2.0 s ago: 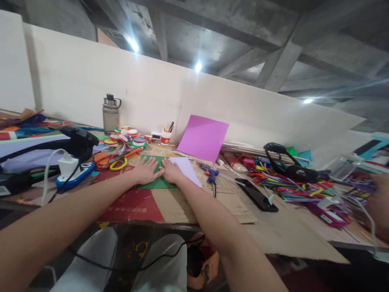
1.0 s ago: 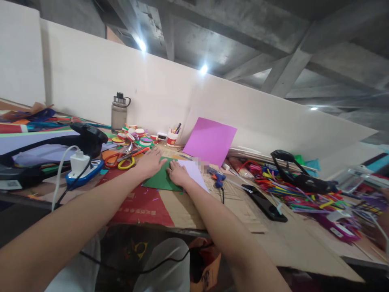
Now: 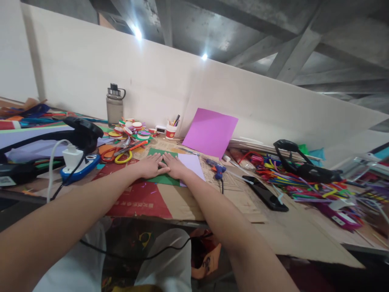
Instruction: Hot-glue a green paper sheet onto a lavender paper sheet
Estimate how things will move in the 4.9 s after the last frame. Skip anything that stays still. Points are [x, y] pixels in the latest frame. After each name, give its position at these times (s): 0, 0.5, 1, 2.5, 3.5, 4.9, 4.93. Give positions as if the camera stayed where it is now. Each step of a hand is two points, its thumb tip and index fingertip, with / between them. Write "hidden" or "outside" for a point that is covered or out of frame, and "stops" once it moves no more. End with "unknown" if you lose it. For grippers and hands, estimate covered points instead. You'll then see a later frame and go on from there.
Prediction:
green paper sheet: [163, 166] [163, 166] [163, 166] [163, 166] [163, 166] [153, 163] [154, 163]
left hand: [169, 169]/[163, 157] [168, 170]/[159, 157] [170, 174]/[164, 160] [170, 159]/[166, 151] [168, 162]/[164, 152] [161, 151]/[162, 153] [162, 151]/[162, 154]
right hand: [161, 161]/[163, 152] [163, 163]/[166, 155] [160, 164]/[161, 155] [166, 160]/[169, 153] [166, 160]/[168, 148] [161, 182]/[161, 162] [161, 181]/[161, 162]

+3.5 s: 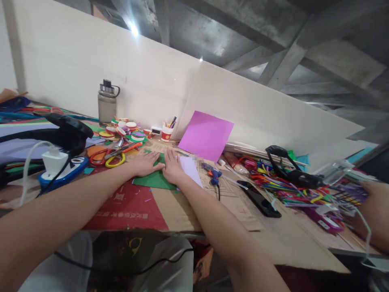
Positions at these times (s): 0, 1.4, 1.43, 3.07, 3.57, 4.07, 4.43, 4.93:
green paper sheet: [157, 173] [148, 167] [148, 167] [155, 156] [154, 158] [158, 157] [160, 157] [161, 155]
blue hot glue gun: [214, 173] [214, 173] [214, 173] [213, 172] [216, 166] [200, 145] [190, 149] [178, 165]
left hand: [164, 166]/[159, 156] [157, 155]/[158, 156] [157, 155]/[158, 157] [154, 155]/[152, 155] [157, 163]/[157, 161] [156, 159]/[155, 160] [157, 158]/[151, 157] [158, 157]/[152, 155]
right hand: [162, 164]/[165, 152] [156, 188]/[156, 166] [156, 187]/[156, 166] [210, 174]/[216, 176] [215, 170]/[217, 171] [195, 151]/[200, 150] [185, 157]/[184, 156] [179, 171]/[181, 169]

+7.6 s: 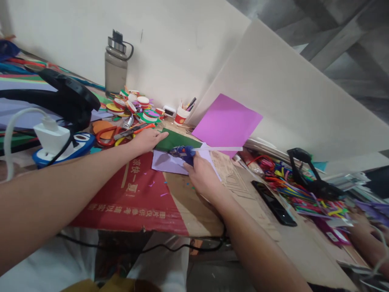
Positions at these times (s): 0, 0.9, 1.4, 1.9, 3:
blue hot glue gun: [184, 153] [203, 154] [203, 154] [196, 154] [175, 149]
right hand: [186, 162]/[186, 156] [205, 162]/[206, 158] [206, 163]/[207, 159] [196, 162]/[197, 158] [177, 158]/[178, 152]

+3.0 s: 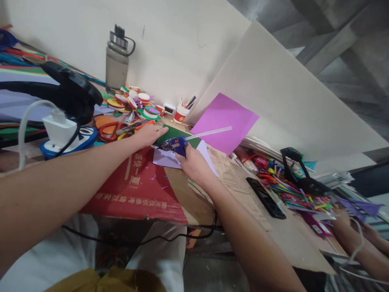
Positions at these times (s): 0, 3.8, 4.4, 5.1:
blue hot glue gun: [176, 145] [208, 154] [193, 148] [207, 153]
right hand: [177, 153]/[178, 147] [208, 161]/[210, 157] [194, 157]/[196, 153] [207, 160]/[209, 156]

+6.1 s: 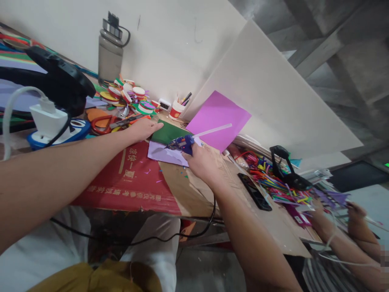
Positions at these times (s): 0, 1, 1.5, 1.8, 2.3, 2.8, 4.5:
blue hot glue gun: [184, 144] [197, 148] [170, 140] [181, 144] [202, 149] [202, 151] [197, 148]
right hand: [185, 153]/[187, 149] [198, 156]/[200, 153] [173, 149]/[174, 142] [182, 152]/[184, 148] [202, 157]/[205, 153] [203, 159]/[206, 154] [201, 156]/[200, 152]

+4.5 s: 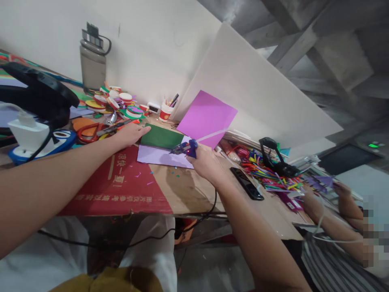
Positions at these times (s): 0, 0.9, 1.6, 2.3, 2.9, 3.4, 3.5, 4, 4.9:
green paper sheet: [162, 137] [162, 146] [158, 148] stops
blue hot glue gun: [187, 148] [212, 157] [213, 162] stops
left hand: [151, 128]/[146, 137] [159, 151]/[155, 151] [158, 159]/[158, 144] [158, 159]/[153, 142] [148, 114]/[150, 117] [136, 113]/[140, 120] [137, 114]/[140, 120] [141, 117]/[145, 119] [158, 157]/[155, 142]
right hand: [189, 156]/[189, 152] [215, 156]/[216, 159] [160, 147]/[164, 139] [160, 147]/[164, 139] [147, 142]/[155, 133] [132, 140]/[141, 130] unknown

